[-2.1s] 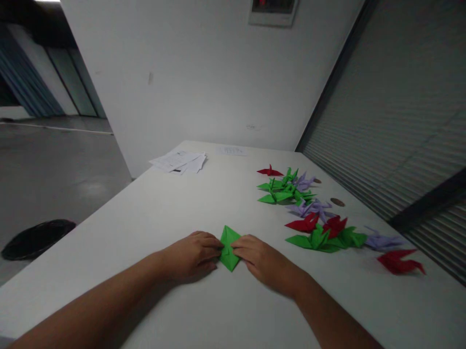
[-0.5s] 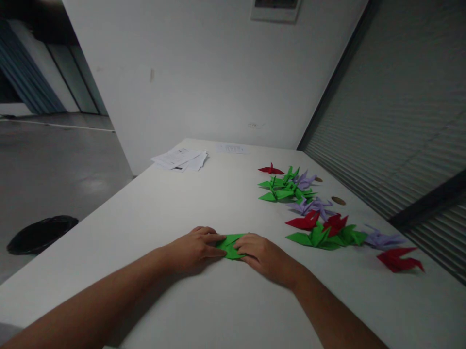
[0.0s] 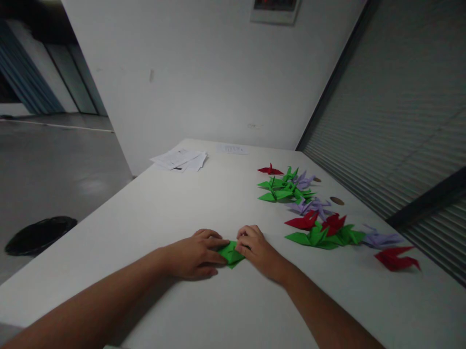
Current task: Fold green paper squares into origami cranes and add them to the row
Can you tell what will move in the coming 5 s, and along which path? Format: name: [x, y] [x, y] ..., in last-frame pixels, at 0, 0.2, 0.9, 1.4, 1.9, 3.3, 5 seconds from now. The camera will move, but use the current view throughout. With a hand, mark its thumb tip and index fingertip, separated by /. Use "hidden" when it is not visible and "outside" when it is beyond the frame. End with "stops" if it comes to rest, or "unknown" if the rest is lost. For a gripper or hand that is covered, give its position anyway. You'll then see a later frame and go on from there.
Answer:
green origami paper: [231, 253] [230, 254] [232, 252] [225, 237] [227, 239] [226, 251] [229, 252]
left hand: [215, 274]/[228, 265] [215, 279]/[229, 268] [220, 289]/[236, 263] [221, 277]/[231, 248] [219, 275]/[231, 249] [218, 267]/[221, 249] [214, 241]/[215, 243]
right hand: [235, 247]/[236, 252] [234, 252]/[235, 256] [237, 247]/[243, 243] [229, 276]/[223, 240] [238, 260]/[235, 230] [234, 262]/[232, 250] [238, 243]/[238, 246]

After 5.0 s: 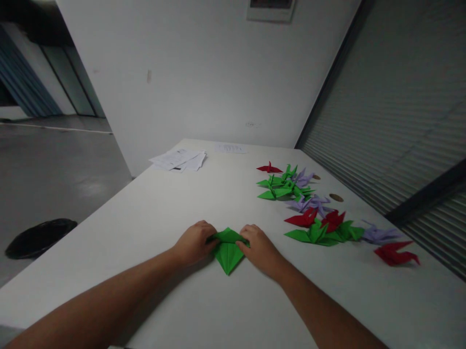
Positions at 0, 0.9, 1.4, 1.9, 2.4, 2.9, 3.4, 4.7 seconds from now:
left hand: [214, 240]/[215, 242] [214, 241]/[221, 229] [213, 245]/[220, 236] [213, 245]/[220, 233] [215, 245]/[220, 232] [215, 245]/[220, 231] [213, 245]/[220, 231] [214, 250]/[223, 238]

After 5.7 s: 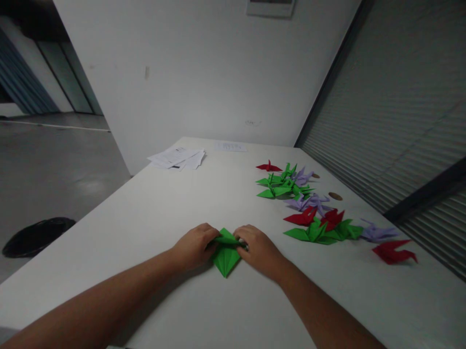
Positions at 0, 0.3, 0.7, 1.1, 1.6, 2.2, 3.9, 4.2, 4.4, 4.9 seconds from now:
green origami paper: [226, 252] [225, 253] [223, 250] [222, 250] [223, 250] [222, 251] [227, 245] [227, 241] stops
right hand: [241, 246]/[235, 245] [239, 243]/[231, 237] [233, 242]/[228, 229] [231, 241]/[229, 227] [237, 246]/[233, 239] [244, 253]/[237, 255] [236, 242]/[240, 245] stops

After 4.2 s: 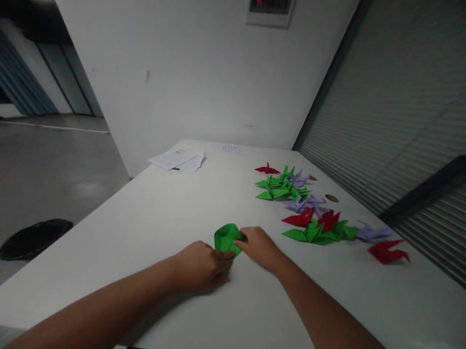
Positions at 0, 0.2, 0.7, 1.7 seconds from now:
left hand: [225, 280]/[232, 267] [223, 282]/[230, 271] [226, 288]/[234, 274] [217, 246]/[221, 225]

